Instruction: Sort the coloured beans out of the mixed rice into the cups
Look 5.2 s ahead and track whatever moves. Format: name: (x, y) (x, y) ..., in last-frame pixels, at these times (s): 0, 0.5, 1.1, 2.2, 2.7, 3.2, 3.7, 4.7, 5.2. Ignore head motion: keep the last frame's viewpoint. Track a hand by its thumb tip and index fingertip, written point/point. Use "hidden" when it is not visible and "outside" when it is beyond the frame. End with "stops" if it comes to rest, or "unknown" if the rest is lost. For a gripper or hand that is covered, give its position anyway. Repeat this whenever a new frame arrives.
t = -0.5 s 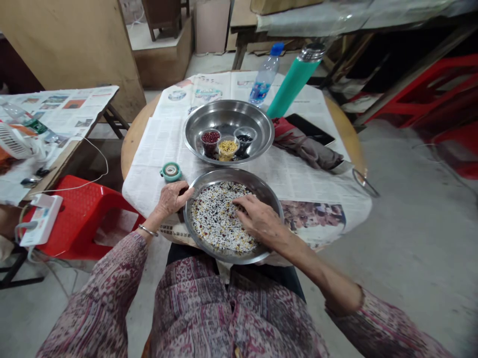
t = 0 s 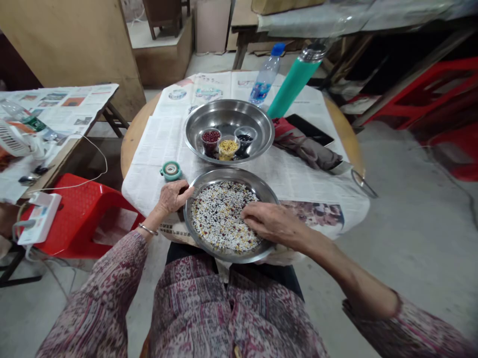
small yellow beans: hidden hidden hidden (221, 182) (223, 146) (223, 148) (226, 148) hidden hidden
right hand: (247, 218)/(244, 225) (238, 223)/(225, 223) (229, 216)/(221, 216) (221, 179)/(225, 184) (225, 144)/(222, 145) (225, 145)/(222, 148) (226, 146)/(226, 151) (225, 209)/(225, 212) (224, 203)/(219, 202)

